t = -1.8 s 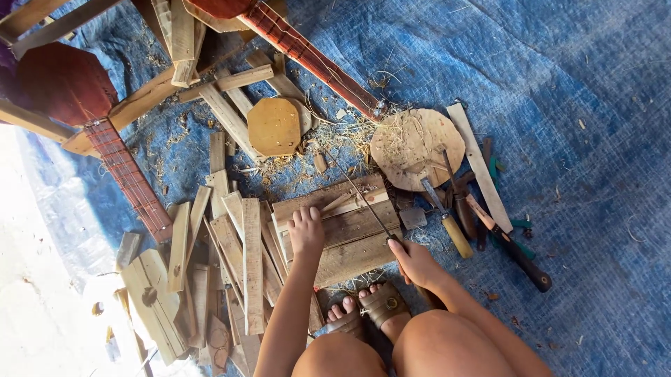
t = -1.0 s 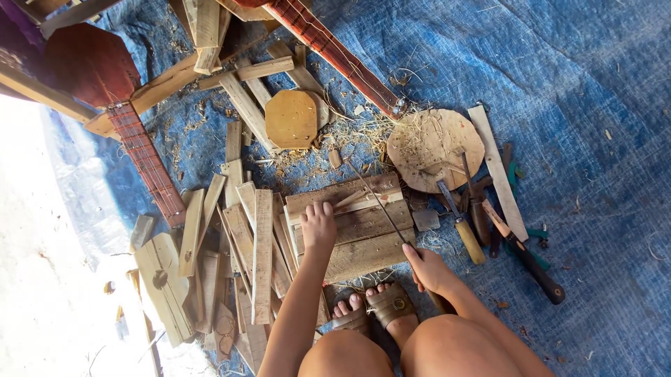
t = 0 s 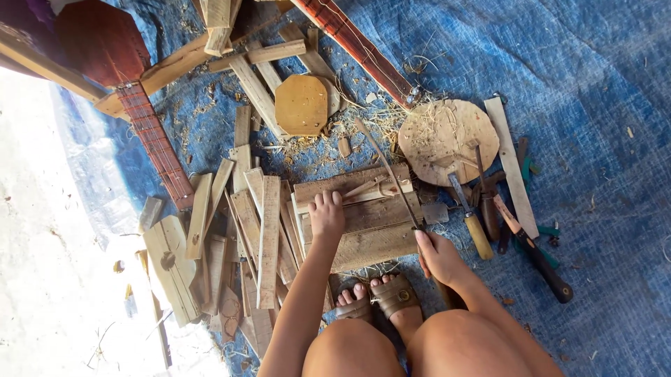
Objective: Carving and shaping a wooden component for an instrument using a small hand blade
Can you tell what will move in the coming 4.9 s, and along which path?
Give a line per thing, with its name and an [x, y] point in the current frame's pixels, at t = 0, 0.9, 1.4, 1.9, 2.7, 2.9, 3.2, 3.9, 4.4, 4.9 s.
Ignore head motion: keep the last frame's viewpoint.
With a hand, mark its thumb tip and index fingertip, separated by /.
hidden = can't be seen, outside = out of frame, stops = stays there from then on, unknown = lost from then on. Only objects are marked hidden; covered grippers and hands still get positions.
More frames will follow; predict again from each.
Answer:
right hand: [420, 234]/[415, 255] [421, 234]/[417, 255] [419, 234]/[418, 262] [419, 236]/[422, 265] [416, 239]/[420, 270] [422, 232]/[421, 260] [422, 233]/[425, 262] [415, 237]/[420, 265] [416, 235]/[416, 263] [418, 231]/[422, 262]

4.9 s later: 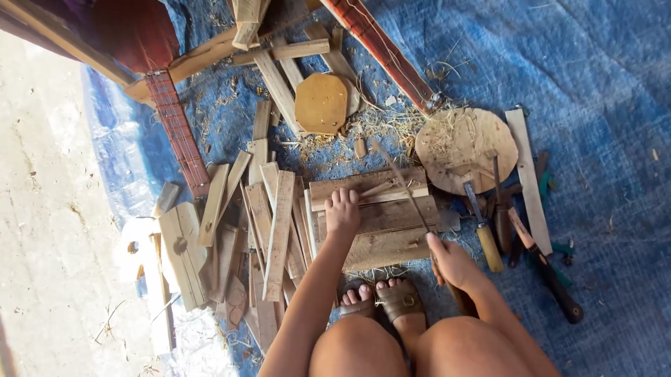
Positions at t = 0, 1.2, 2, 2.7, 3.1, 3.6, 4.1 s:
curved hand blade with wooden handle: [428, 229] [423, 235] [453, 242] [473, 253] [467, 231] [469, 236] [474, 230]
small carved wooden stick: [372, 191] [372, 191] [374, 189] [362, 190] [371, 198] [386, 204] [387, 207]
left hand: [352, 201]/[352, 198] [354, 199]/[353, 197] [363, 202]/[366, 199] [349, 209]/[345, 215] [358, 223]/[361, 212] [357, 242]/[353, 213] [268, 274]/[255, 277]
right hand: [430, 236]/[432, 267] [426, 239]/[429, 269] [455, 258]/[452, 277] [474, 264]/[476, 286] [465, 250]/[479, 261] [459, 253]/[481, 266] [463, 261]/[488, 280]

